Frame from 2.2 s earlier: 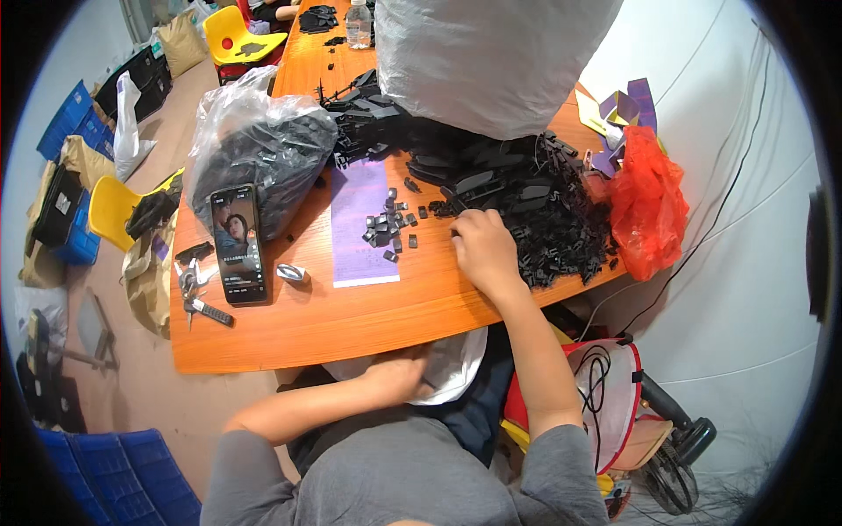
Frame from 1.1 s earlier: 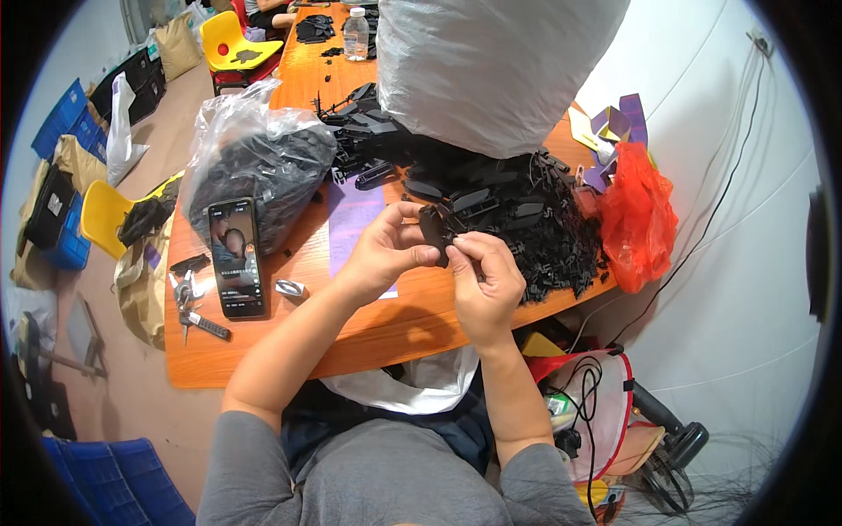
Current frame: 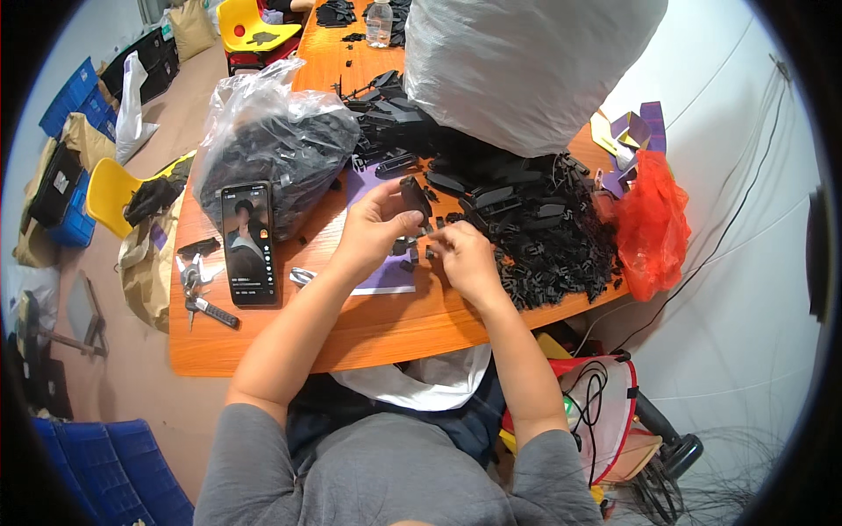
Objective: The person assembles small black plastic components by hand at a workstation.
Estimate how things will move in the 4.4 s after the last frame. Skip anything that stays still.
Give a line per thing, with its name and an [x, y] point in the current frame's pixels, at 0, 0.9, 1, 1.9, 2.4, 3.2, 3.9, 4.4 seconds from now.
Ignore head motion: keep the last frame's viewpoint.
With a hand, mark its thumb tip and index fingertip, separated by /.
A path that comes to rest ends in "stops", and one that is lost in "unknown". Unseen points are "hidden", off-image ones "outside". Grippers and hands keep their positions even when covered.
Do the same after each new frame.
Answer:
black plastic housing: [416, 200] [444, 236] [448, 243] [421, 224] [405, 213] [393, 246] [409, 227] [411, 230]
black plastic housing: [396, 166] [396, 166] [396, 166] [423, 190] [439, 205] [445, 220] stops
left hand: [422, 217]/[416, 187] [439, 250]/[449, 221] [442, 258]/[456, 232] [391, 170]/[386, 161] [435, 206]/[439, 187] [421, 231]/[452, 230] [437, 239]/[435, 225] [442, 244]/[438, 223]
right hand: [434, 244]/[436, 233] [456, 223]/[454, 218] [458, 231]/[461, 214] [486, 241]/[483, 239] [473, 224]/[480, 217] [471, 237]/[480, 228] [460, 243]/[466, 231] [458, 243]/[464, 234]

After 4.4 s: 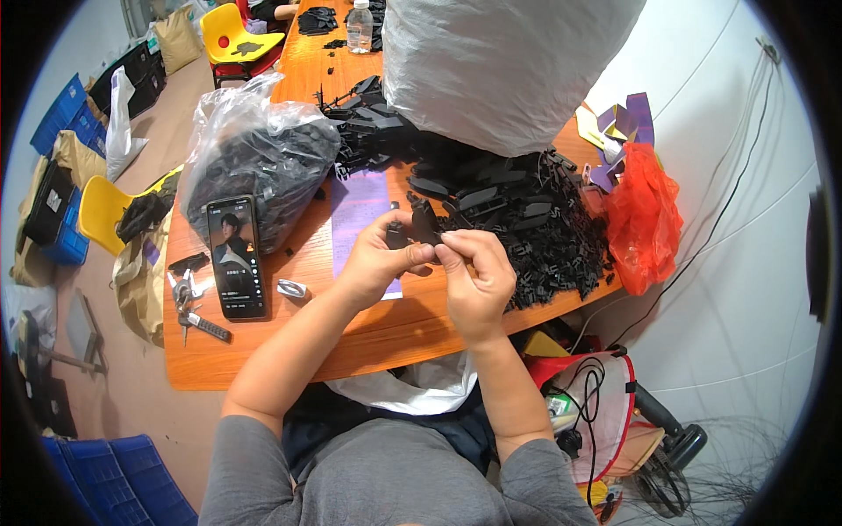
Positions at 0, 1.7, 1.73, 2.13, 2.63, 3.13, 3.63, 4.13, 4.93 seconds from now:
black plastic housing: [396, 237] [392, 238] [391, 238] [412, 260] [400, 246] [388, 233] [376, 220] [355, 210] [389, 226]
black plastic housing: [425, 222] [425, 224] [424, 224] [436, 249] [434, 213] [411, 212] [387, 210] [363, 199] [402, 221]
black plastic housing: hidden hidden hidden hidden hidden hidden [408, 203] [384, 191] [423, 222]
left hand: [427, 250]/[423, 229] [419, 247]/[418, 210] [419, 248]/[419, 211] [440, 274]/[444, 246] [446, 235]/[448, 216] [421, 184]/[424, 173] [402, 202]/[412, 195] [379, 195]/[388, 186] [424, 230]/[427, 218]
right hand: [442, 249]/[448, 239] [446, 218]/[444, 216] [445, 219]/[443, 218] [440, 234]/[431, 220] [489, 223]/[481, 212] [483, 258]/[485, 255] [471, 236]/[478, 238] [416, 239]/[416, 232] [477, 222]/[469, 215]

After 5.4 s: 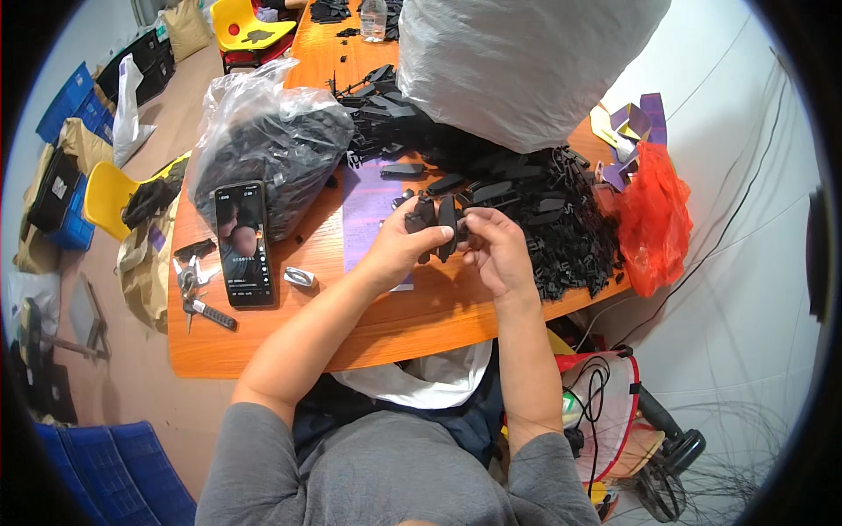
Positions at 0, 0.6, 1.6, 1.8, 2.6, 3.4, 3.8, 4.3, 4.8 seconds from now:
black plastic housing: [413, 221] [402, 219] [379, 193] [371, 196] [396, 217] [428, 242] hidden hidden hidden
black plastic housing: [425, 217] [413, 211] [390, 185] [383, 185] [409, 207] [444, 239] hidden hidden hidden
black plastic housing: [447, 224] [441, 219] [414, 186] [410, 190] [445, 211] [473, 255] hidden hidden hidden
small black plastic clip: [463, 226] [491, 212] hidden hidden hidden hidden hidden hidden hidden
small black plastic clip: hidden hidden hidden hidden hidden hidden [462, 239] [469, 234] [479, 228]
left hand: [446, 233]/[442, 217] [440, 226]/[434, 209] [414, 194]/[404, 179] [405, 193]/[406, 180] [435, 224]/[430, 205] [465, 255]/[475, 237] [420, 386]/[424, 357] [421, 185]/[412, 176] [453, 208]/[449, 192]
right hand: [475, 217]/[471, 212] [496, 210]/[491, 201] [434, 230]/[434, 227] [419, 262]/[406, 252] [465, 198]/[463, 189] [499, 223]/[477, 219] [470, 249]/[469, 235] [471, 244]/[469, 236] [485, 235]/[483, 226]

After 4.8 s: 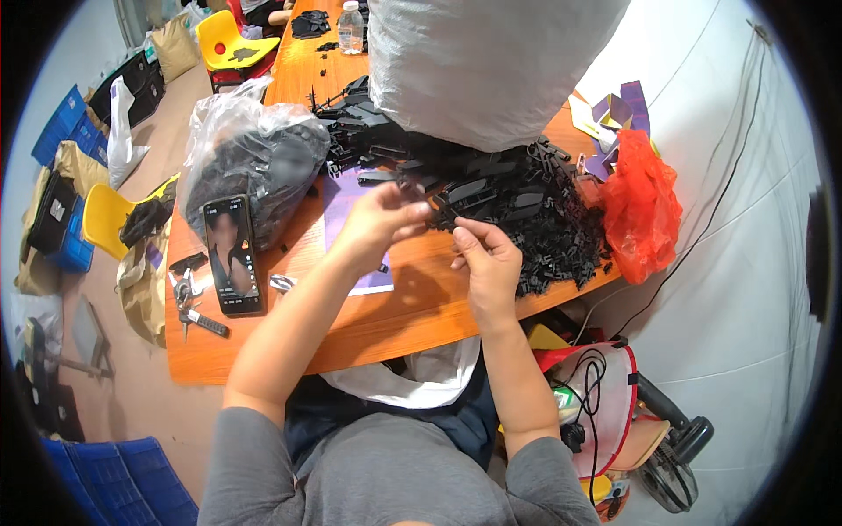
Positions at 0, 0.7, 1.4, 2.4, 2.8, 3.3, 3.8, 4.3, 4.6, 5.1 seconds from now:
black plastic housing: [413, 197] [416, 228] [408, 209] [407, 220] [419, 235] [415, 210] [401, 210] [386, 211] [382, 211] [378, 215]
black plastic housing: hidden hidden hidden hidden hidden hidden hidden [415, 198] [408, 232] [405, 216]
small black plastic clip: [451, 225] [434, 229] hidden hidden hidden hidden hidden hidden hidden hidden
small black plastic clip: hidden hidden hidden hidden hidden hidden hidden hidden [441, 206] [424, 217]
left hand: [424, 207]/[422, 193] [420, 246]/[415, 209] [410, 226]/[406, 198] [409, 235]/[408, 203] [416, 248]/[423, 216] [409, 227]/[418, 205] [375, 188]/[367, 178] [410, 200]/[413, 195] [402, 221]/[404, 211] [398, 221]/[402, 206]
right hand: [458, 232]/[455, 223] [439, 243]/[445, 235] [431, 222]/[432, 225] [430, 210]/[426, 206] [428, 220]/[423, 203] [452, 215]/[445, 202] [434, 210]/[433, 205] [432, 217]/[436, 218] [445, 218]/[452, 213] [430, 231]/[432, 220]

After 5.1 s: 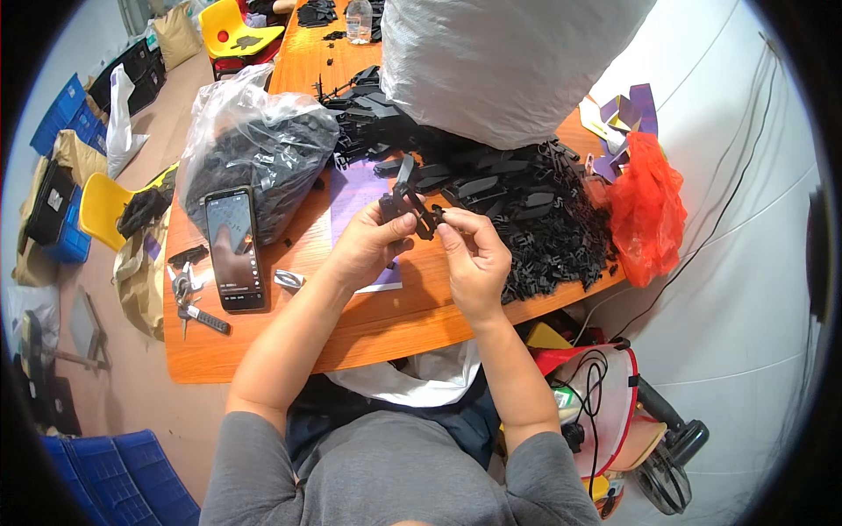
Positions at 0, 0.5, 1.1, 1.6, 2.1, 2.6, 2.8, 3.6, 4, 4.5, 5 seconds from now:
black plastic housing: [389, 210] [392, 212] [363, 195] [369, 198] [382, 212] [392, 220] [396, 226] [419, 241] hidden hidden hidden
black plastic housing: [417, 213] [417, 215] [386, 192] [395, 200] [409, 212] [417, 209] [420, 212] [444, 233] hidden hidden hidden
black plastic housing: [405, 170] [405, 170] [405, 170] [405, 170] [405, 170] [405, 170] [405, 170] [405, 170] [405, 170] [421, 202] [439, 241]
small black plastic clip: hidden hidden hidden hidden hidden hidden hidden hidden [444, 222] [453, 221] [469, 222]
left hand: [411, 218]/[414, 202] [418, 225]/[416, 214] [392, 195]/[391, 191] [394, 199]/[395, 196] [406, 219]/[410, 200] [422, 236]/[424, 199] [424, 242]/[424, 203] [446, 257]/[447, 235] [419, 391]/[431, 374] [414, 170]/[399, 172] [448, 237]/[451, 228]
right hand: [443, 229]/[446, 218] [438, 226]/[439, 223] [408, 212]/[405, 207] [424, 223]/[416, 216] [431, 211]/[427, 199] [438, 207]/[439, 200] [439, 209]/[441, 202] [451, 220]/[442, 207] [461, 228]/[465, 221] [443, 226]/[453, 221] [462, 223]/[478, 220]

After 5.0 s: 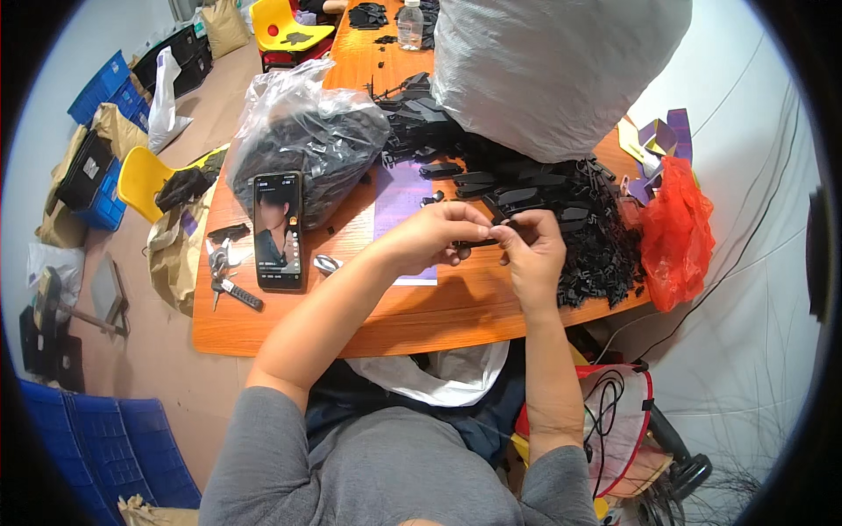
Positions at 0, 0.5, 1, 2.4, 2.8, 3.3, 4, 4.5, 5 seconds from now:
black plastic housing: [474, 242] [463, 238] [464, 242] [460, 235] [477, 252] [479, 256] [452, 190] [438, 157] [437, 220]
black plastic housing: [441, 171] [441, 171] [441, 171] [441, 171] [441, 171] [441, 171] [441, 171] [452, 195] [464, 222]
small black plastic clip: [504, 226] [479, 230] hidden hidden hidden hidden hidden hidden hidden
left hand: [483, 239]/[486, 231] [444, 227]/[463, 215] [452, 235]/[467, 218] [458, 239]/[468, 234] [481, 254]/[488, 250] [493, 274]/[486, 280] [426, 159]/[418, 147] [440, 175]/[430, 168] [455, 238]/[456, 212]
right hand: [497, 226]/[512, 225] [486, 244]/[489, 235] [480, 250]/[481, 245] [462, 226]/[453, 213] [485, 235]/[478, 224] [485, 258]/[471, 240] [514, 226]/[509, 219] [489, 232]/[494, 227] [505, 221]/[511, 210]

